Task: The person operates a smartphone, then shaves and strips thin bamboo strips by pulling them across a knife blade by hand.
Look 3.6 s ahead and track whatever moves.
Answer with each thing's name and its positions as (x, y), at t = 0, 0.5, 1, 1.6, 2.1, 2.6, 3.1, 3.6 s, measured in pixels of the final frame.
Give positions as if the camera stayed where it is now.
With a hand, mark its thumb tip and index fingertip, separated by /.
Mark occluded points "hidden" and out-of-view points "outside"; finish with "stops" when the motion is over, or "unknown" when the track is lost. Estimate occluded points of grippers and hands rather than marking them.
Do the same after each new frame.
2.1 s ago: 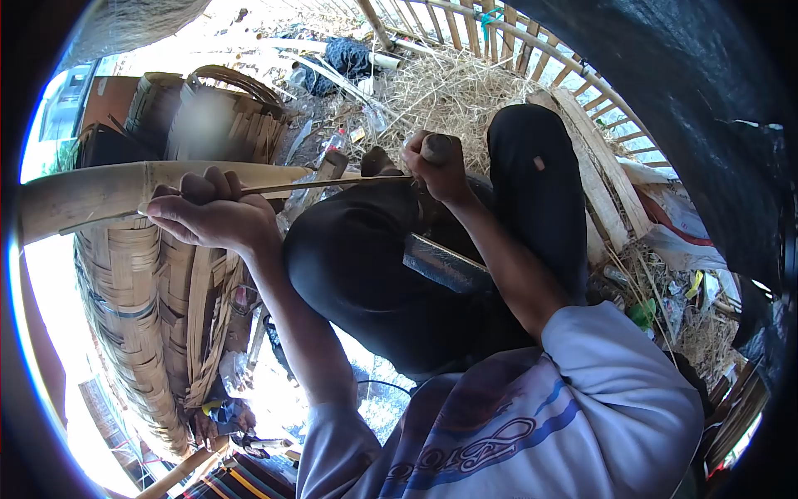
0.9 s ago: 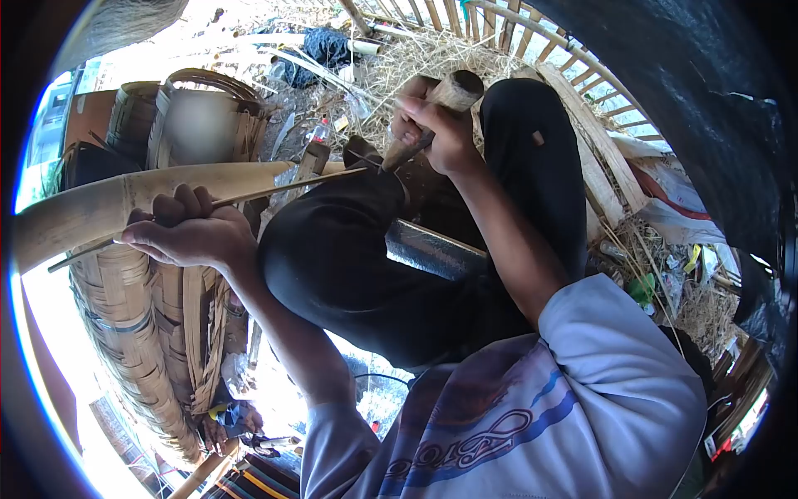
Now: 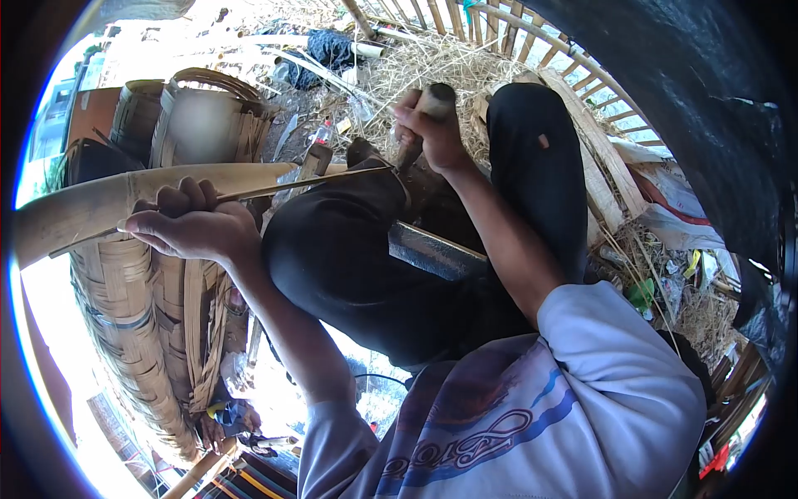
thin bamboo strip: (227, 198) (227, 207) (226, 209) (235, 216) (237, 203) (239, 206) stops
wooden-handled blade tool: (421, 127) (420, 142) (407, 138) (426, 112) (442, 106) (441, 103) (441, 109) (437, 119)
left hand: (125, 223)/(162, 220) (130, 232)/(163, 230) (130, 242)/(159, 232) (136, 253)/(160, 242) (133, 235)/(157, 230) (134, 241)/(160, 233) stops
right hand: (397, 117)/(399, 122) (392, 137)/(402, 148) (383, 136)/(393, 144) (426, 86)/(424, 98) (435, 83)/(437, 89) (433, 79)/(437, 89) (431, 86)/(435, 96) (432, 94)/(433, 103)

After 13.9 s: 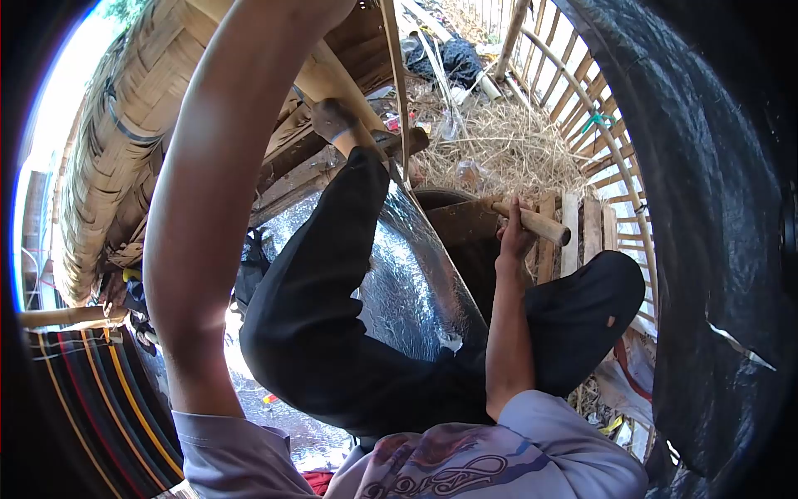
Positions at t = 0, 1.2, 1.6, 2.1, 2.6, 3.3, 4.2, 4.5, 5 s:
thin bamboo strip: (394, 50) (409, 96) (347, 115) (297, 124) (385, 96) outside (325, 55) (270, 93) (242, 84)
wooden-handled blade tool: (526, 220) (518, 217) (513, 217) (496, 206) (517, 214) (532, 222) (528, 217) (503, 202) (495, 209)
right hand: (517, 202)/(514, 207) (499, 211)/(501, 214) (494, 208)/(496, 213) (480, 195)/(482, 199) (501, 202)/(502, 206) (518, 208)/(520, 213) (513, 202)/(517, 207) (487, 191)/(490, 197) (476, 201)/(481, 205)

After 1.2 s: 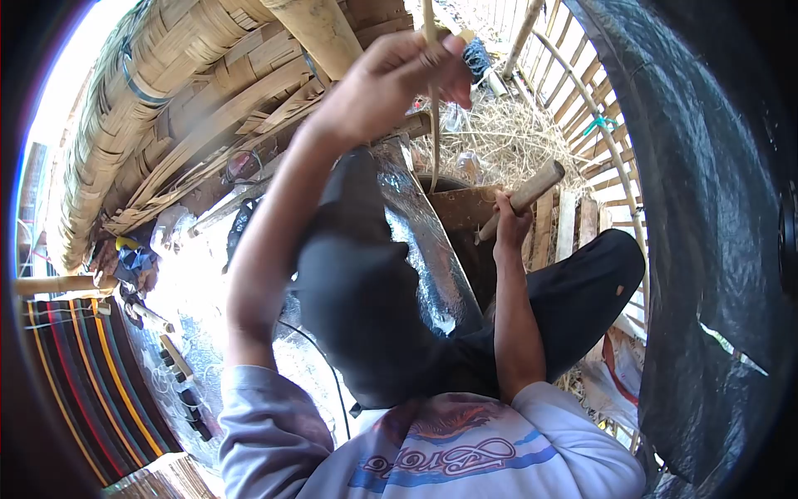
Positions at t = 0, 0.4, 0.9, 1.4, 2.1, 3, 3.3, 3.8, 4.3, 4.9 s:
thin bamboo strip: (433, 56) (371, 71) (320, 76) (407, 58) outside outside (319, 22) (294, 12) (287, 26) (298, 31)
wooden-handled blade tool: (519, 201) (513, 200) (498, 189) (517, 199) (532, 207) (528, 200) (506, 183) (496, 192) (508, 170) (504, 174)
left hand: (463, 48)/(461, 91) (382, 55)/(397, 95) (312, 66)/(337, 107) (429, 63)/(420, 98) unknown
right hand: (500, 193)/(502, 196) (495, 190)/(497, 196) (482, 176)/(484, 181) (502, 185)/(503, 190) (519, 192)/(520, 197) (515, 185)/(519, 190) (490, 171)/(493, 177) (478, 183)/(483, 187) (484, 165)/(488, 168) (483, 169)/(487, 172)

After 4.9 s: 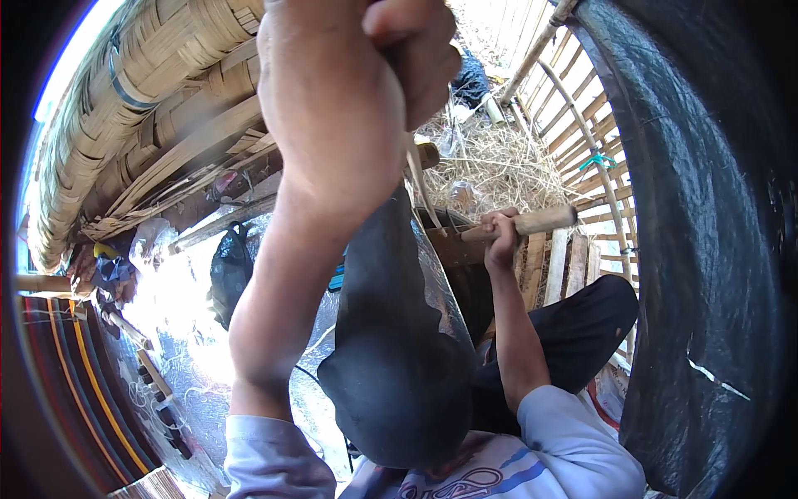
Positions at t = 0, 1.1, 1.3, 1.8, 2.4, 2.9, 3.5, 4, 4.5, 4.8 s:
thin bamboo strip: (380, 81) (383, 93) (382, 95) (400, 99) (437, 85) (385, 97) (355, 91) stops
wooden-handled blade tool: (516, 225) (496, 237) (490, 237) (507, 237) (503, 231) (508, 238) (508, 235) (496, 240) (503, 240) (512, 239)
left hand: outside/(348, 54) outside outside/(319, 18) outside/(323, 59) outside/(374, 47) outside/(316, 58) outside/(301, 58) (144, 13)/(291, 64) (136, 25)/(288, 66) (150, 11)/(289, 58)
right hand: (495, 218)/(499, 221) (473, 233)/(477, 237) (471, 233)/(474, 238) (483, 229)/(485, 234) (482, 226)/(486, 229) (490, 226)/(492, 232) (486, 225)/(488, 230) (475, 233)/(479, 238) (484, 231)/(486, 236) (494, 230)/(496, 235)

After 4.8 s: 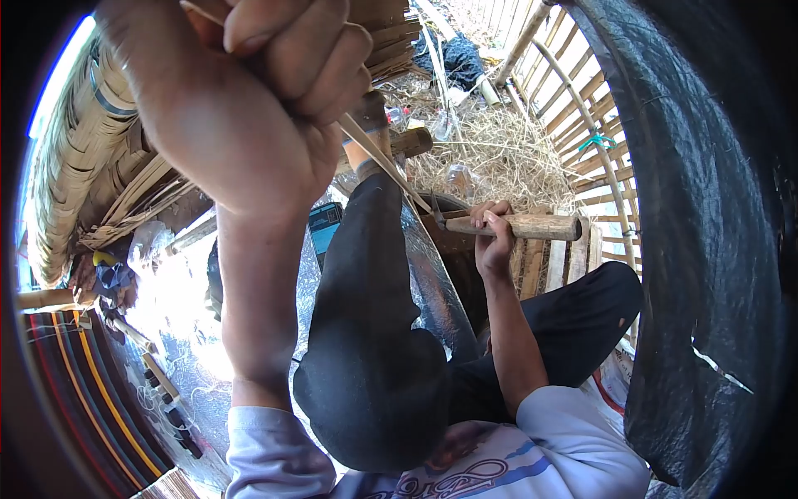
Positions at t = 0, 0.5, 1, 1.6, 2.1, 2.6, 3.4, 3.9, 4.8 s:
thin bamboo strip: (299, 81) (288, 83) (300, 78) (341, 109) (337, 119) (345, 114) (319, 117) (310, 134) (293, 142)
wooden-handled blade tool: (509, 226) (511, 226) (511, 230) (499, 230) (517, 227) (520, 231) (490, 227) (489, 231) (499, 228)
right hand: (489, 216)/(491, 222) (490, 220)/(492, 221) (492, 224)/(493, 224) (479, 224)/(482, 228) (494, 220)/(496, 224) (487, 221)/(488, 226) (472, 219)/(474, 221) (466, 226)/(467, 229) (476, 220)/(476, 224)

